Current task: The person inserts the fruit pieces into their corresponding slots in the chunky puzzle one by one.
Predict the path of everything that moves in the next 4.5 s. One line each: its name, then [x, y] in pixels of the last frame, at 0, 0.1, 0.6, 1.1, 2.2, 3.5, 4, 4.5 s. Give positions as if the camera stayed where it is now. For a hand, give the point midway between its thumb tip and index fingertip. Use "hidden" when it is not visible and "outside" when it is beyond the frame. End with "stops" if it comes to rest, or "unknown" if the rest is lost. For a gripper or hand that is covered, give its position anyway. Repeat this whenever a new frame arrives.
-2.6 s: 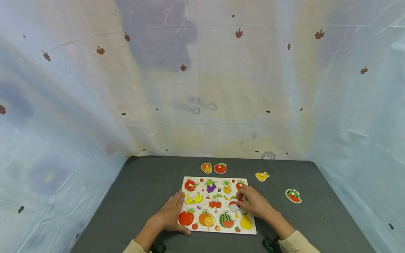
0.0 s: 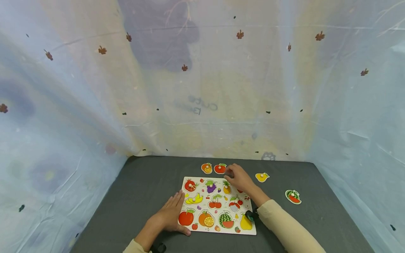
red apple puzzle piece: [220, 169] [220, 169] [220, 169] [220, 169] [220, 169] [219, 169] [216, 172] [211, 178]
right hand: [222, 177] [222, 176] [222, 171] [221, 169] [218, 170] [216, 170] [214, 173] [209, 179]

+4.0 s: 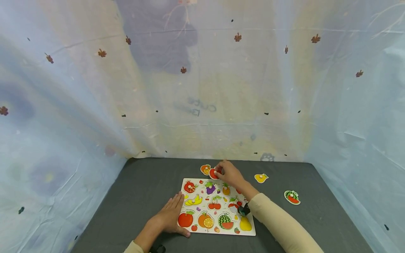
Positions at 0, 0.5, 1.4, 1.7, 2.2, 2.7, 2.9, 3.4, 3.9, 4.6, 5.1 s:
red apple puzzle piece: [215, 173] [211, 179] [202, 193] [199, 197] [193, 207] [188, 213] [188, 215] [186, 218] stops
right hand: [213, 175] [208, 180] [200, 194] [196, 198] [191, 207] [187, 214] [186, 215] [184, 218] [182, 219] [186, 220] [191, 213]

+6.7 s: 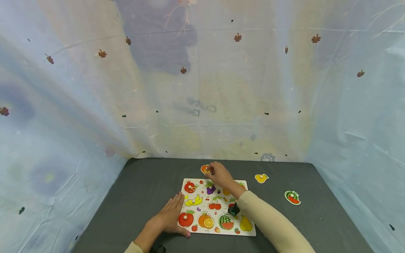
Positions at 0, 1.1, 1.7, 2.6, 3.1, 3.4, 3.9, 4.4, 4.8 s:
orange fruit puzzle piece: [206, 169] [206, 170] [206, 171] [207, 171] [207, 172] [206, 174] [205, 180] [205, 188] [205, 194]
right hand: [204, 174] [205, 170] [204, 170] [205, 171] [205, 173] [204, 175] [203, 181] [203, 189] [203, 196]

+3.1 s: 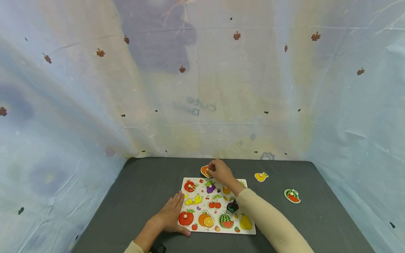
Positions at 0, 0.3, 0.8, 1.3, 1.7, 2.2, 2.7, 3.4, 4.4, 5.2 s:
orange fruit puzzle piece: [206, 171] [206, 173] [205, 179] [205, 187] [205, 193] [206, 202] [207, 210] [206, 219] stops
right hand: [205, 172] [204, 174] [203, 181] [202, 188] [203, 195] [204, 203] [205, 211] [203, 219] [202, 221] [209, 216]

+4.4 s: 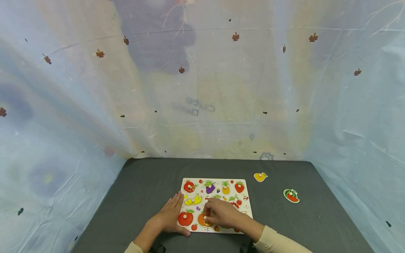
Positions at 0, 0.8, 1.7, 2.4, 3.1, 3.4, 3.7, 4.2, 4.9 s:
right hand: [202, 221] [209, 216] [227, 204] [245, 195] [265, 190] [276, 191] [285, 191] [291, 194] [290, 195]

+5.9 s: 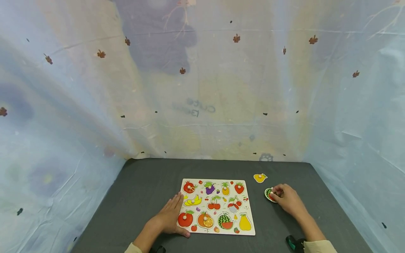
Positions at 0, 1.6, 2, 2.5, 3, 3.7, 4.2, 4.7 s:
watermelon puzzle piece: [272, 195] [242, 204] [235, 210] [227, 218] stops
right hand: [270, 196] [239, 205] [231, 212] [223, 219] [221, 222] [222, 222] [230, 221] [236, 212]

